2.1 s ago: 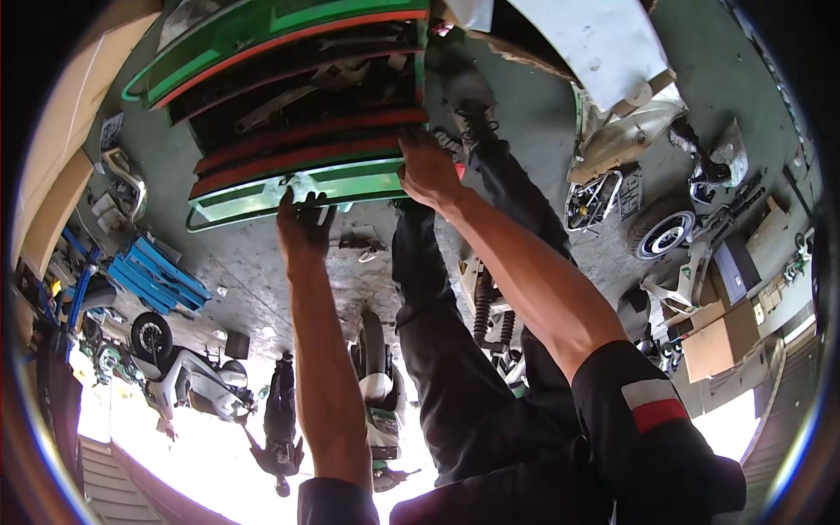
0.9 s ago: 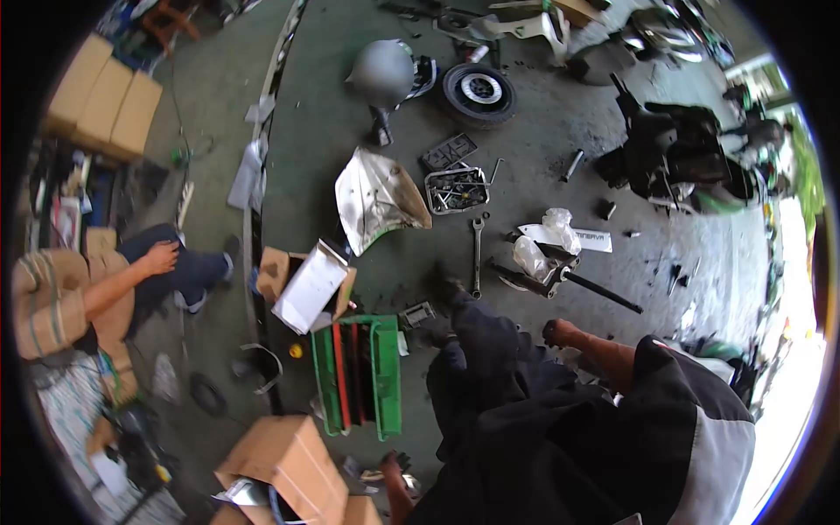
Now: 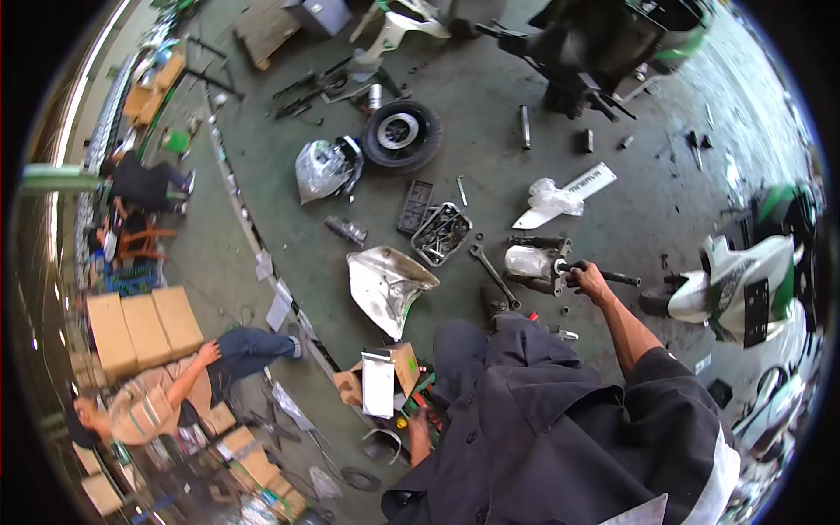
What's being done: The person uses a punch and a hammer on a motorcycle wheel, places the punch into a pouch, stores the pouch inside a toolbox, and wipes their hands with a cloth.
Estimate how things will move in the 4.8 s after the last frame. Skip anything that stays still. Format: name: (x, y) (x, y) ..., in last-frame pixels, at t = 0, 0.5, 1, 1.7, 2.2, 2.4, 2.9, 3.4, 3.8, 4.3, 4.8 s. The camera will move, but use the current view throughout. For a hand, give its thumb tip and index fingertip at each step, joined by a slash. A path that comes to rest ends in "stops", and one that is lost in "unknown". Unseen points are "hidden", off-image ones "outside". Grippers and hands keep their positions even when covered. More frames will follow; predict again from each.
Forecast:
left hand: (422, 405)/(427, 407) (384, 371)/(388, 377) (354, 312)/(357, 318) (359, 109)/(361, 121) (391, 106)/(387, 115) (380, 100)/(377, 110) (352, 0)/(353, 9) outside outside outside outside
right hand: (573, 270)/(569, 271) (554, 298)/(554, 298) (545, 259)/(542, 262) (545, 79)/(543, 84) (564, 72)/(561, 77) (571, 5)/(572, 9) outside outside outside outside outside

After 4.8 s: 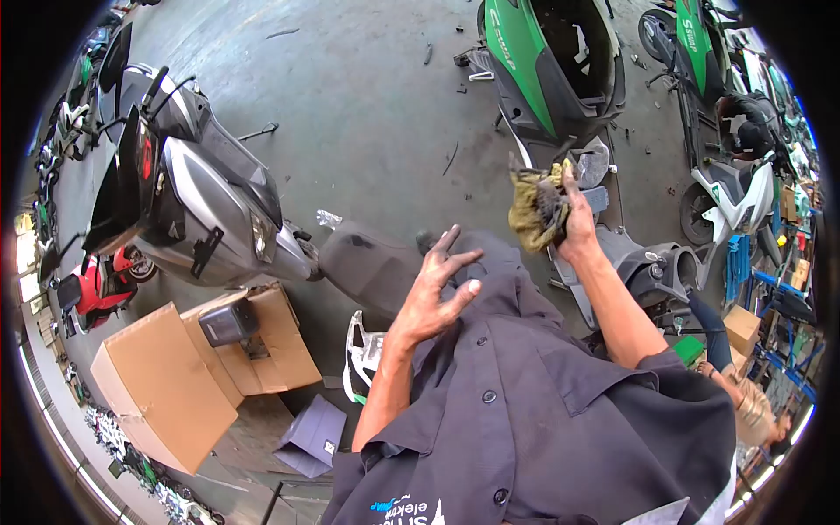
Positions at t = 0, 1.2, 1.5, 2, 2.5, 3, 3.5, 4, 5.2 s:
dirty yellow-grey cloth: (539, 206) (439, 37) (427, 55) (463, 67) (418, 4) (422, 6) outside outside (416, 21)
left hand: (481, 287)/(478, 253) (418, 46)/(449, 44) (402, 56)/(432, 60) (414, 42)/(462, 34) outside outside outside outside outside
right hand: (566, 171)/(534, 179) (449, 32)/(452, 28) (447, 51)/(437, 57) (483, 66)/(483, 71) (436, 26)/(438, 42) (416, 35)/(423, 41) outside outside/(424, 1) (456, 42)/(439, 33)

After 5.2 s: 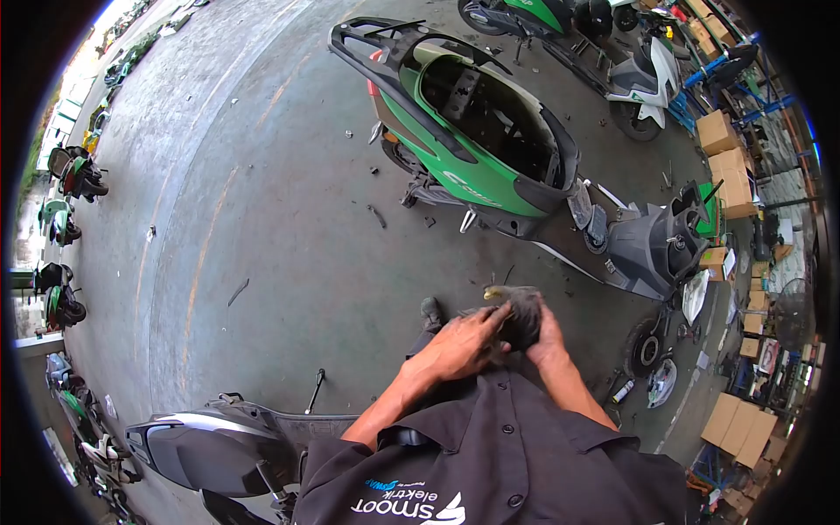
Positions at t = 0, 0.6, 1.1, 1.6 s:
dirty yellow-grey cloth: (517, 316) (492, 327) (497, 300) (553, 364)
left hand: (507, 347)/(509, 307) (486, 337)/(492, 298) (482, 322)/(485, 291) (463, 307)/(462, 282)
right hand: (537, 294)/(513, 292) (483, 332)/(473, 324) (519, 288)/(504, 296) (552, 373)/(555, 373)

